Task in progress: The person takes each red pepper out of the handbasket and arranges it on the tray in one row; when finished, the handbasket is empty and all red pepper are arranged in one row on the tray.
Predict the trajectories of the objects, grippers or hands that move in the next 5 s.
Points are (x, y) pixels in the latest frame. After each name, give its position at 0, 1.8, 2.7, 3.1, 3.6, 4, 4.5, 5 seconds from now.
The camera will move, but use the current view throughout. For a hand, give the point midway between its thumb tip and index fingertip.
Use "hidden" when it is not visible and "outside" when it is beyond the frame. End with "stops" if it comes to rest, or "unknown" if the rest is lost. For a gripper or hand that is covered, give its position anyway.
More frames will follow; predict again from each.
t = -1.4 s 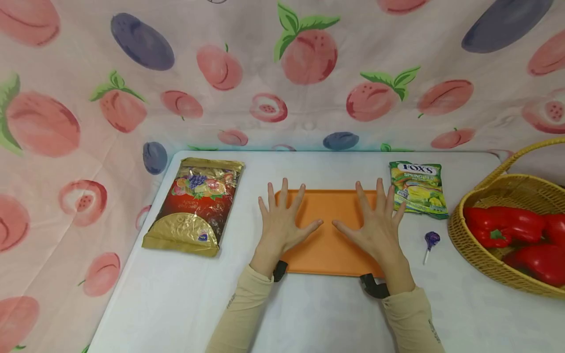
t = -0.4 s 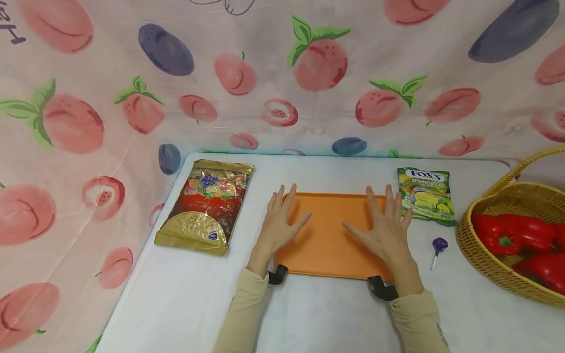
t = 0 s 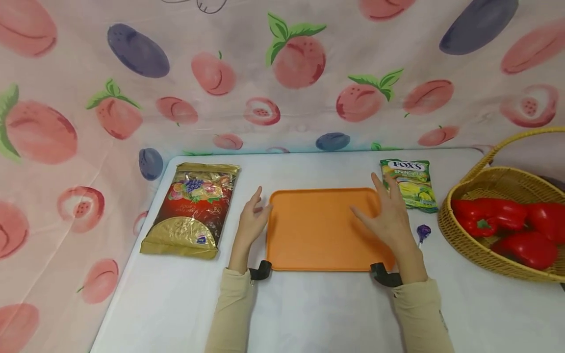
red bell pepper: (476, 218) (478, 209) (487, 204) (490, 200) (476, 194) (455, 189) (437, 186) (420, 186)
left hand: (269, 196) (271, 209) stops
right hand: (364, 190) (492, 211) (498, 200) (502, 195) (489, 187) (468, 183) (447, 181) (429, 179)

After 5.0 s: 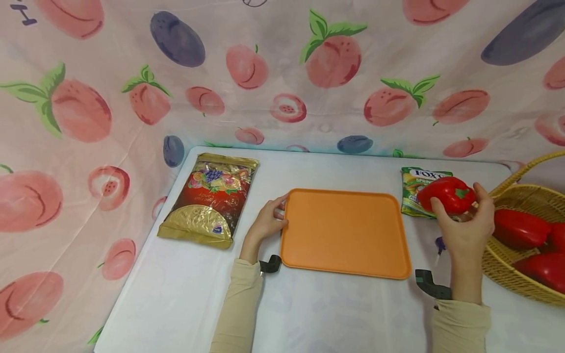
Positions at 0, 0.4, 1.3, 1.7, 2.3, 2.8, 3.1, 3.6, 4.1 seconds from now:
red bell pepper: (447, 195) (428, 193) (394, 195) (385, 196) (370, 199) (348, 205) (335, 210) (320, 215) (310, 217)
right hand: (456, 190) (435, 189) (399, 191) (388, 192) (372, 196) (350, 202) (336, 207) (319, 215) (312, 217)

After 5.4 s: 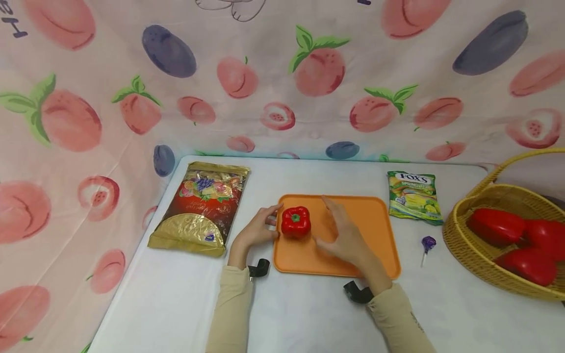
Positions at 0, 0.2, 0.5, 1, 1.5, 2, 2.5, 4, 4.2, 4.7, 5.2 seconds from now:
red bell pepper: (497, 226) (497, 226) (497, 226) (497, 226) (500, 221) (495, 218) (490, 220) (489, 205) (485, 203) (455, 194) (417, 192)
right hand: (319, 217) (343, 206) (392, 191) (493, 200) (515, 217) (507, 219) (495, 227) (500, 202) (496, 200) (464, 192) (426, 189)

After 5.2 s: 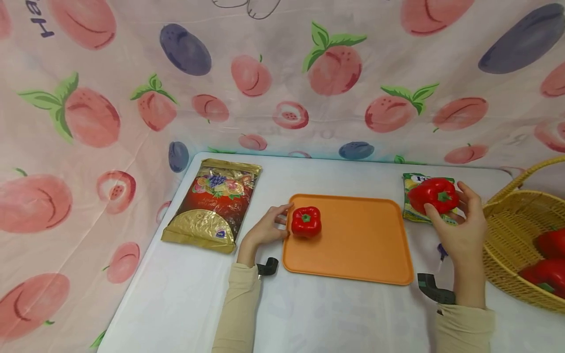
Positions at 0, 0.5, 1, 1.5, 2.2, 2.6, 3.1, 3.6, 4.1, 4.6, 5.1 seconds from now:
red bell pepper: (433, 196) (405, 196) (384, 200) (367, 204) (352, 211) (347, 216) (341, 220) (337, 221) stops
right hand: (443, 193) (413, 193) (390, 195) (373, 200) (355, 209) (349, 215) (343, 219) (340, 220) (357, 211) (380, 208) (407, 206)

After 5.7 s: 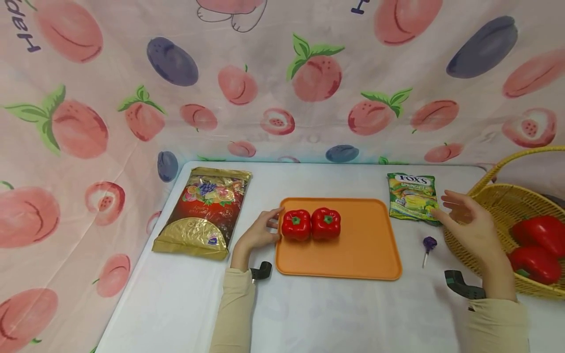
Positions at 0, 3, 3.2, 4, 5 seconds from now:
red bell pepper: (539, 233) (527, 216) (521, 213) (474, 204) (381, 211)
right hand: (439, 201) (542, 208) (530, 207) (489, 206) (388, 210)

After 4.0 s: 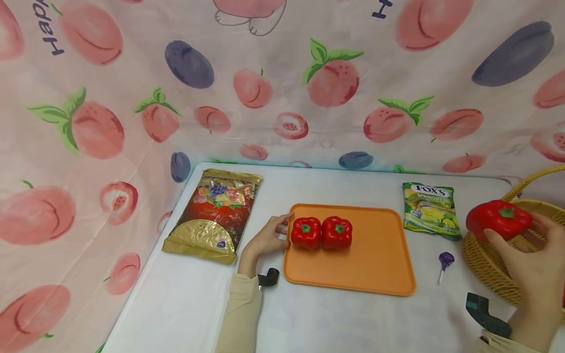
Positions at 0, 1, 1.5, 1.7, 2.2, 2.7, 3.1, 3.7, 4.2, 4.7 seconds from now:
red bell pepper: (499, 221) (395, 222) (379, 229) (374, 232) (370, 234) stops
right hand: (515, 222) (403, 221) (387, 225) (382, 231) (376, 233) (375, 233) (384, 225) (421, 219) (451, 221) (490, 225)

